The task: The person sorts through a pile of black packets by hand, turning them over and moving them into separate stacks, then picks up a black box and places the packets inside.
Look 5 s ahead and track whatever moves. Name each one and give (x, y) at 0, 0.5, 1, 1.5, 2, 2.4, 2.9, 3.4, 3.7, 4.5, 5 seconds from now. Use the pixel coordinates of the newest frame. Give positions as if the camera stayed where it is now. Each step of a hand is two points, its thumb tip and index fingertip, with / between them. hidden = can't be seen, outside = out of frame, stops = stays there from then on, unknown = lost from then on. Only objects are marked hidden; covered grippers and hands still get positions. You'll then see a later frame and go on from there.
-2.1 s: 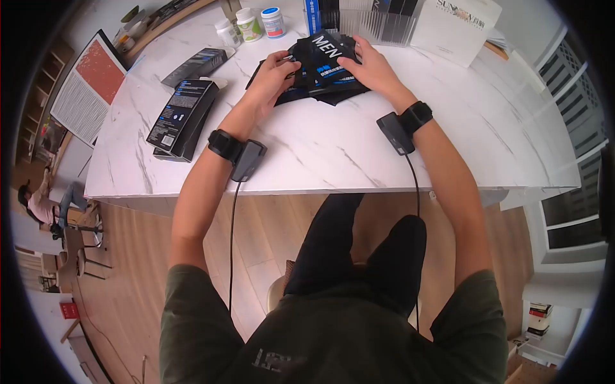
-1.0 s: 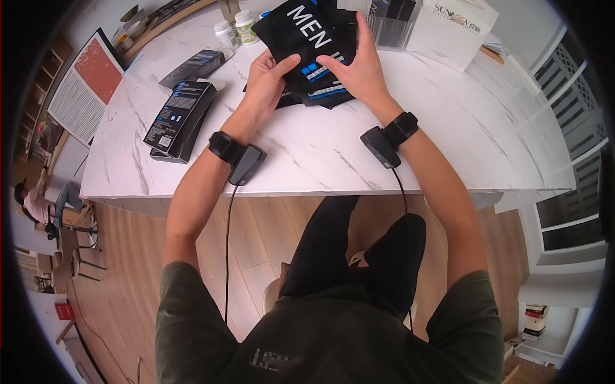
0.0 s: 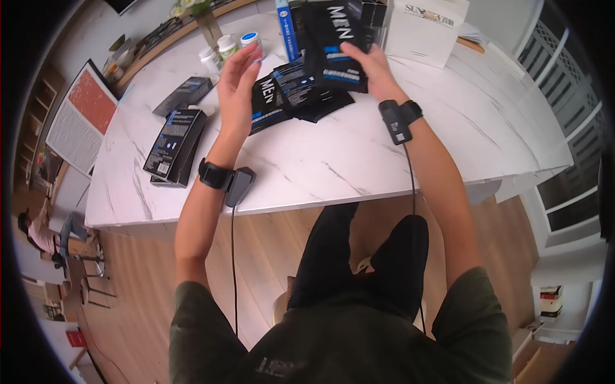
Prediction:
bunch of black packets: (336, 46) (330, 53) (333, 52) (337, 41) (331, 49) (312, 64) (297, 60) (281, 57) (230, 52) (225, 54) (219, 55)
black MEN packet: hidden hidden hidden hidden hidden (327, 56) (323, 51) (318, 46) (326, 41) (354, 29) hidden
left hand: (254, 65)/(254, 48) outside outside (256, 72)/(257, 66) (286, 57)/(294, 57) (295, 69)/(312, 68) (281, 66)/(289, 61) (287, 68)/(299, 66) (246, 59)/(248, 56) (250, 60)/(244, 57) (246, 59)/(236, 54)
right hand: (344, 47)/(348, 42) (337, 58)/(341, 45) (339, 54)/(348, 44) (346, 45)/(357, 38) (342, 41)/(357, 26) (329, 46)/(341, 30) (317, 57)/(329, 50) (318, 56)/(331, 51) (331, 57)/(349, 39) (365, 29)/(372, 25) (317, 61)/(316, 50)

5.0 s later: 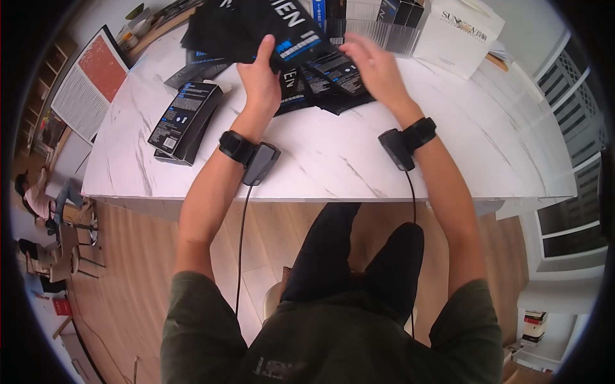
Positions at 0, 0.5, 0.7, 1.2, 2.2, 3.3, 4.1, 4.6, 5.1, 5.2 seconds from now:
bunch of black packets: (245, 31) (251, 28) (244, 28) (282, 29) (271, 31) (266, 31) (268, 33) (276, 28) (273, 36) (273, 34)
black MEN packet: (286, 27) (383, 28) (345, 71) hidden hidden hidden hidden hidden hidden hidden
black MEN packet: hidden (277, 23) (273, 22) (328, 41) (322, 51) hidden hidden hidden hidden hidden
black MEN packet: hidden hidden hidden hidden hidden (292, 32) (379, 30) (371, 51) (364, 73) (364, 73)
black MEN packet: hidden hidden hidden hidden hidden hidden (289, 35) (333, 53) (399, 23) (386, 26)
left hand: (274, 39)/(263, 32) (272, 35)/(274, 37) (269, 36)/(264, 33) (307, 48)/(306, 41) (298, 43)/(301, 38) (286, 41)/(279, 35) (281, 38)/(281, 35) (312, 50)/(309, 45) (281, 40)/(291, 42) (284, 40)/(293, 43)
right hand: (349, 52)/(348, 40) (381, 34)/(384, 34) (374, 39)/(379, 30) (342, 46)/(338, 45) (332, 60)/(332, 56) (362, 56)/(355, 40) (377, 31)/(387, 27) (351, 43)/(350, 40) (415, 30)/(417, 7) (406, 33)/(404, 7)

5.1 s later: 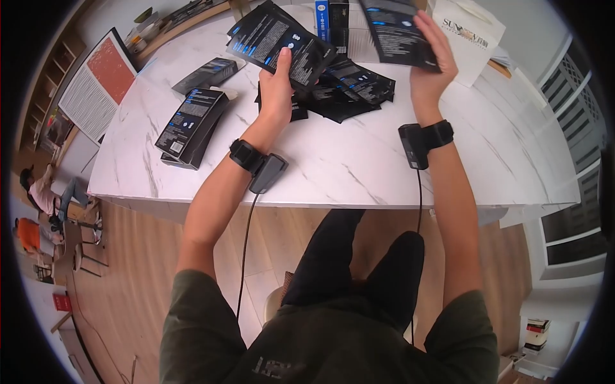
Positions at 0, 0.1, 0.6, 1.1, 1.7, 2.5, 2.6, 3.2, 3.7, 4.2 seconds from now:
bunch of black packets: (279, 44) (279, 43) (262, 46) (289, 44) (264, 39) (327, 43) (303, 44) (315, 42) (344, 80) (336, 79)
black MEN packet: (400, 33) (387, 36) (358, 81) hidden hidden hidden hidden hidden hidden hidden
black MEN packet: (290, 51) (291, 49) (273, 48) (316, 58) (360, 56) hidden hidden hidden hidden hidden
black MEN packet: hidden hidden hidden hidden (275, 43) (359, 46) (345, 52) (370, 88) hidden hidden
left hand: (286, 49)/(296, 51) (289, 49)/(298, 52) (273, 48)/(273, 46) (315, 59)/(310, 54) (271, 44)/(270, 41) (304, 52)/(317, 48) (303, 53)/(314, 52) (307, 52)/(314, 60) (278, 55)/(274, 50) (310, 71)/(294, 62)
right hand: (416, 39)/(417, 16) (407, 42)/(404, 17) (395, 49)/(388, 31) (356, 60)/(353, 51) (388, 46)/(395, 40) (371, 43)/(377, 41) (368, 44)/(374, 41) (377, 42)/(372, 31) (372, 67)/(389, 51) (353, 81)/(370, 65)

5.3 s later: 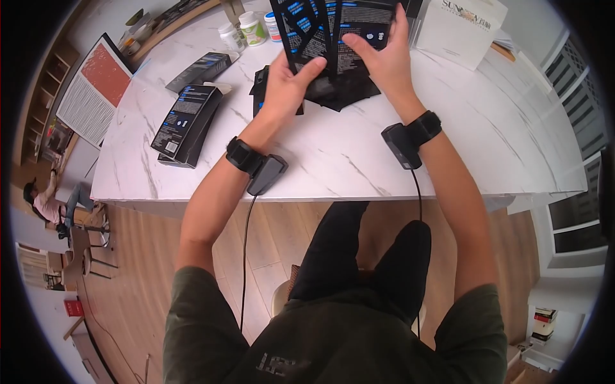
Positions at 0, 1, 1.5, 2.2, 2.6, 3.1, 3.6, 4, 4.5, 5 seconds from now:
bunch of black packets: (336, 34) (337, 43) (395, 29) (407, 69) (419, 73) stops
stack of black MEN packets: (332, 92) (332, 92) (332, 92) (332, 92) (314, 85) (320, 86) (317, 56) (324, 43) (317, 45) (319, 53)
left hand: (322, 59)/(320, 47) (334, 79)/(326, 59) (307, 73)/(286, 52) (297, 80)/(271, 62) (301, 79)/(283, 62) (322, 76)/(304, 63) (310, 50)/(281, 35) (324, 63)/(316, 49) (326, 66)/(315, 48) (326, 76)/(315, 53)
right hand: (347, 35)/(384, 4) (335, 70)/(348, 37) (391, 30)/(393, 20) (412, 62)/(422, 47) (348, 58)/(362, 50) (337, 68)/(338, 67) (344, 49)/(352, 29) (344, 55)/(363, 43) (332, 59)/(342, 40) (332, 70)/(336, 52)

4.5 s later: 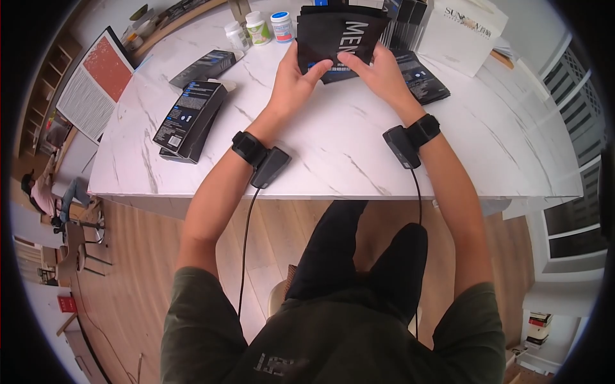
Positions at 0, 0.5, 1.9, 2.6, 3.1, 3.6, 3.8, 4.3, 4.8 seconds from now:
stack of black MEN packets: (340, 43) (335, 53) (332, 58) (334, 53) (335, 53) (331, 57) (329, 59) (325, 48) (329, 37)
left hand: (332, 67)/(322, 49) (331, 77)/(321, 54) (329, 70)/(318, 53) (329, 70)/(317, 56) (328, 70)/(315, 56) (319, 63)/(326, 46) (309, 65)/(326, 47) (306, 54)/(337, 54) (330, 67)/(333, 53)
right hand: (339, 61)/(348, 43) (337, 72)/(341, 55) (349, 50)/(358, 32) unknown

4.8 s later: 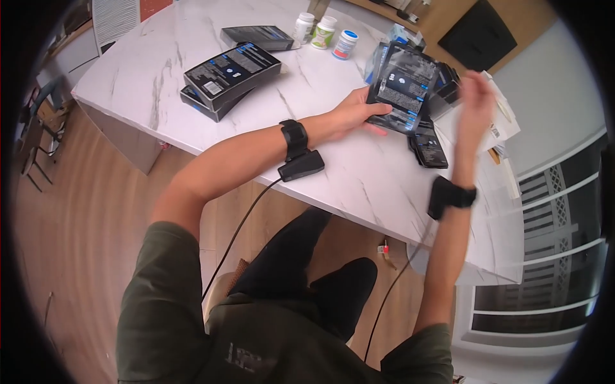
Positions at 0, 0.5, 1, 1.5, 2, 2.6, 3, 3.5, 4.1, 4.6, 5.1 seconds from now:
stack of black MEN packets: (402, 86) (395, 79) (395, 82) (396, 82) (398, 82) (406, 92) (403, 89) (380, 79) (376, 67) (394, 83) (382, 75)
black MEN packet: (406, 86) (398, 79) (397, 82) (399, 82) (403, 84) (413, 94) (411, 91) (410, 90) (455, 93) (413, 125) (405, 101)
left hand: (391, 109)/(394, 98) (387, 102)/(391, 91) (384, 103)/(389, 90) (386, 101)/(389, 89) (384, 105)/(386, 94) (388, 98)/(394, 100) (388, 94)/(395, 97) (381, 84)/(383, 83) (373, 76)/(373, 75) (383, 94)/(383, 91) (388, 95)/(387, 88)

